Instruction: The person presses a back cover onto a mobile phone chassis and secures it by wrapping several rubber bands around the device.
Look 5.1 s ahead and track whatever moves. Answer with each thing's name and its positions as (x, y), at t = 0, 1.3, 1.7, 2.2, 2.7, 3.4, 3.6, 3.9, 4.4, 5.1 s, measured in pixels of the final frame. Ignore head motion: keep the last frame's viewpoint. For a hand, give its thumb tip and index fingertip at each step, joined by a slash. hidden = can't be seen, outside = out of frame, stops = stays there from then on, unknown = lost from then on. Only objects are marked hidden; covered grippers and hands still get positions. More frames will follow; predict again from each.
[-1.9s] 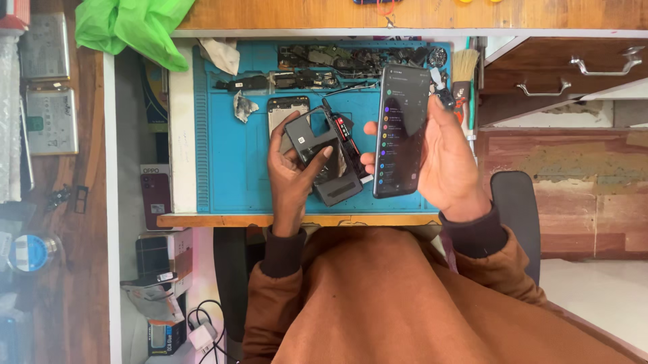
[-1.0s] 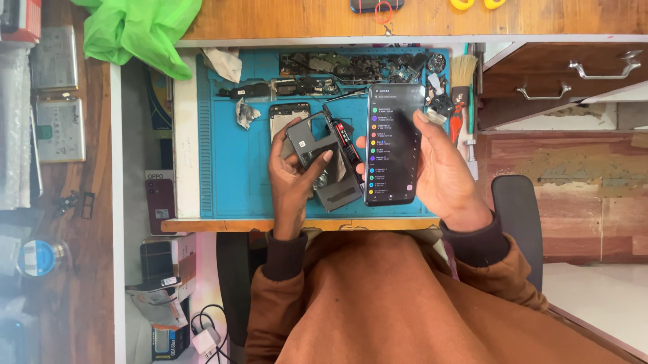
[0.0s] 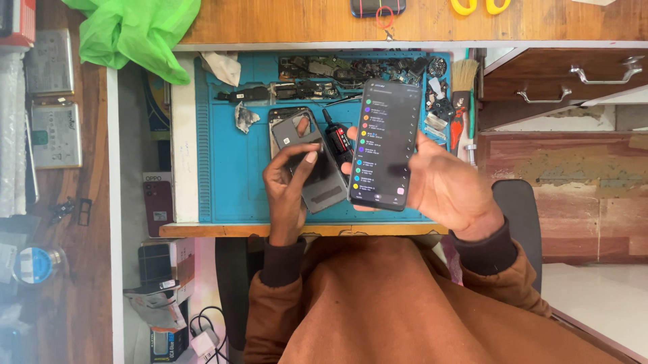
black smartphone: (385, 145) (403, 151) (407, 151) (405, 151) (411, 152) (416, 157) (424, 161) (423, 164) (427, 167) (442, 170)
dark phone back cover: (310, 162) (312, 164) (312, 165) (311, 163) (307, 166) (335, 175) (343, 169) (350, 153) (348, 166) (366, 185)
black and red glue tube: (339, 142) (347, 152) (349, 155) (349, 155) (352, 155) hidden hidden hidden hidden hidden
left hand: (315, 159)/(315, 152) (312, 153)/(309, 140) (307, 153)/(307, 137) (295, 159)/(290, 121) (283, 154)/(305, 117) (356, 167)/(343, 132) (365, 158)/(352, 125) (371, 141)/(355, 117) (367, 152)/(359, 134) (387, 184)/(381, 160)
right hand: (416, 155)/(373, 114) (385, 216)/(389, 113) (387, 204)/(394, 110) (387, 205)/(393, 114) (389, 205)/(396, 112) (395, 213)/(400, 117) (403, 199)/(403, 120) (449, 155)/(411, 125) (450, 154)/(408, 126) (440, 168)/(423, 115)

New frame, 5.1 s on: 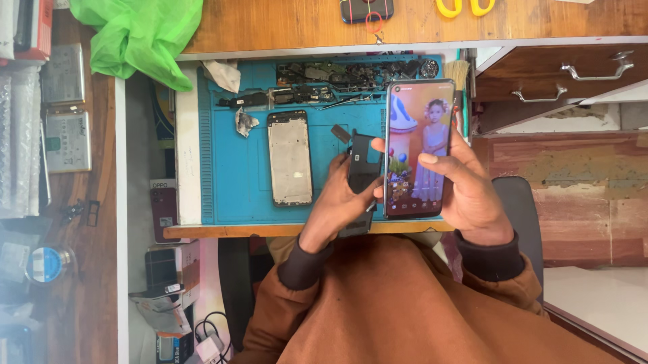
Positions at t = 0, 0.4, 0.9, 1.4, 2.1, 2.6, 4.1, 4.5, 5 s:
black smartphone: (418, 149) (445, 132) (390, 151) (385, 154) stops
dark phone back cover: (361, 182) (353, 201) (198, 202) (224, 176) (341, 187) (343, 194) (419, 141) (447, 119) (309, 185)
black and red glue tube: hidden hidden (235, 195) (250, 168) (233, 142) stops
left hand: (382, 180)/(375, 157) (386, 194)/(378, 159) (231, 181)/(208, 151) (254, 158)/(240, 137) (367, 208)/(372, 137) (339, 149)/(326, 102) (328, 143)/(323, 147) (236, 143)/(230, 123) (284, 162)/(300, 136)
right hand: (427, 158)/(410, 109) (487, 112)/(430, 92) (374, 163)/(404, 111) (363, 166)/(407, 121) (385, 162)/(403, 128) (391, 155)/(332, 178) (400, 153)/(435, 119) (474, 118)/(441, 98) (369, 170)/(354, 168)

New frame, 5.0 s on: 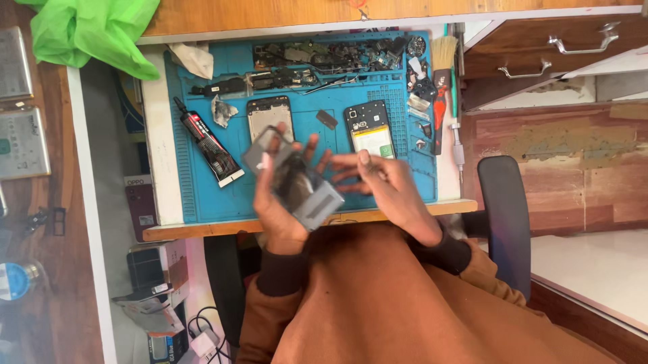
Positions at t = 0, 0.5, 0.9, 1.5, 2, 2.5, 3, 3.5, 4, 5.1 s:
dark phone back cover: (294, 179) (240, 173) (246, 173) (247, 170) (248, 172) (247, 172) (249, 170) (289, 163) (351, 156) (379, 140)
small camera lens cover: hidden hidden (419, 91) (360, 113) (356, 119) stops
left hand: (264, 156)/(280, 126) (207, 157)/(216, 123) (219, 155)/(226, 125) (221, 153)/(230, 123) (223, 154)/(230, 125) (225, 153)/(230, 124) (234, 152)/(237, 122) (271, 142)/(289, 116) (273, 121)/(348, 108) (326, 133)/(322, 114)
right hand: (356, 161)/(340, 157) (391, 123)/(408, 94) (421, 93)/(431, 83) (372, 119)/(371, 111) (371, 123)/(376, 122) (354, 127)/(352, 105) (356, 128)/(352, 109) (373, 129)/(369, 117) (393, 147)/(343, 152) (366, 161)/(403, 126)

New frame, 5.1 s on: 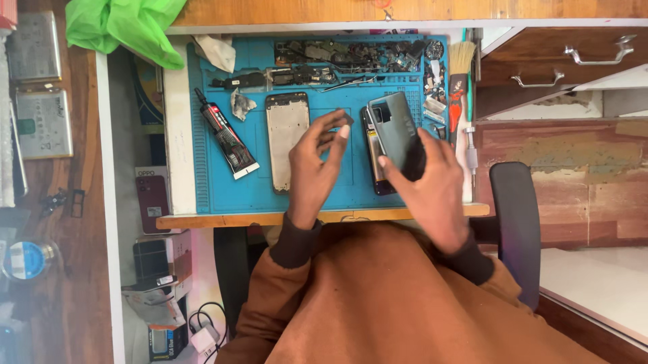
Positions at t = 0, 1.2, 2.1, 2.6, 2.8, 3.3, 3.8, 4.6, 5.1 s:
black smartphone: (377, 152) (377, 152) (395, 143) (421, 163) (430, 171) (452, 169) (459, 160) (451, 169) (445, 171)
dark phone back cover: (397, 140) (387, 147) (398, 147) (417, 165) (421, 169) (427, 172) (420, 164) (404, 169) (402, 170)
small camera lens cover: (381, 113) (381, 113) (385, 115) (408, 126) (413, 130) (422, 131) (413, 127) (395, 130) (390, 129)
left hand: (345, 130)/(341, 111) (373, 150)/(364, 124) (392, 185)/(378, 131) (381, 115)/(389, 123) (393, 120)/(393, 128) (383, 121)/(398, 124) (401, 135)/(387, 106) (367, 114)/(368, 142) (404, 145)/(384, 143)
right hand: (383, 159)/(421, 126) (374, 170)/(411, 141) (399, 105)/(399, 104) (434, 104)/(427, 99) (439, 108)/(433, 101) (446, 109)/(442, 100) (434, 111)/(435, 99) (423, 104)/(405, 106) (420, 100)/(402, 103)

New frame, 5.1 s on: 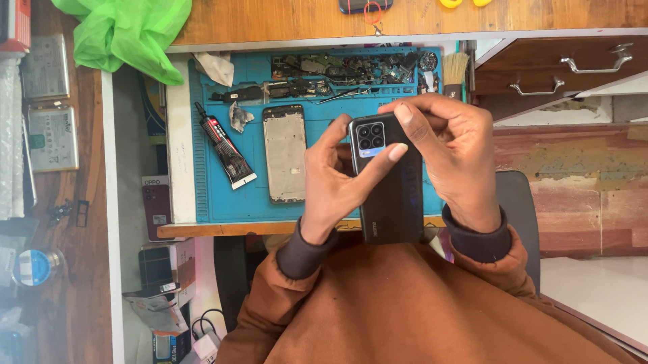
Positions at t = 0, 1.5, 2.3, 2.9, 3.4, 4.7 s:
black smartphone: (388, 178) (398, 194) (399, 193) (376, 190) (381, 198) (386, 170)
dark phone back cover: (388, 178) (398, 194) (399, 193) (376, 190) (381, 198) (388, 173)
small camera lens cover: (371, 139) (379, 153) (381, 152) (357, 146) (362, 153) (388, 160)
left hand: (389, 153)/(372, 151) (382, 148)/(373, 173) (400, 171)/(390, 158) (330, 130)/(343, 162) (328, 140)/(352, 155) (399, 178)/(372, 159)
right hand: (402, 110)/(388, 113) (415, 122)/(404, 122) (416, 117)/(403, 121) (395, 116)/(375, 122) (407, 121)/(381, 120) (411, 135)/(398, 133)

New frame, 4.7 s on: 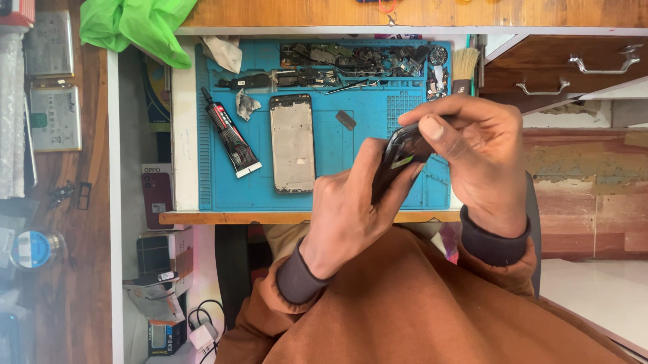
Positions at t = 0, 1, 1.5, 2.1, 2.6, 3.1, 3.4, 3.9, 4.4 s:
black smartphone: (401, 162) (394, 147) (387, 159) (392, 155) (396, 153) (388, 176) (386, 173) (390, 172) (384, 165)
dark phone back cover: (403, 165) (397, 149) (389, 161) (394, 158) (398, 156) (388, 176) (386, 173) (390, 172) (384, 165)
small camera lens cover: (404, 152) (391, 141) (385, 137) hidden hidden (376, 132) (373, 132) (383, 138) (364, 122)
left hand: (414, 170)/(387, 150) (396, 161)/(364, 146) (396, 159)/(365, 147) (400, 163)/(370, 143) (400, 164)/(375, 144) (390, 159)/(350, 133) (390, 158)/(364, 107) (401, 158)/(374, 114) (381, 148)/(349, 99)
right hand: (429, 126)/(415, 125) (382, 141)/(398, 110) (400, 116)/(388, 117) (395, 126)/(396, 119) (401, 129)/(402, 122) (429, 107)/(395, 112) (418, 109)/(391, 110) (413, 109)/(401, 108) (413, 113)/(388, 97)

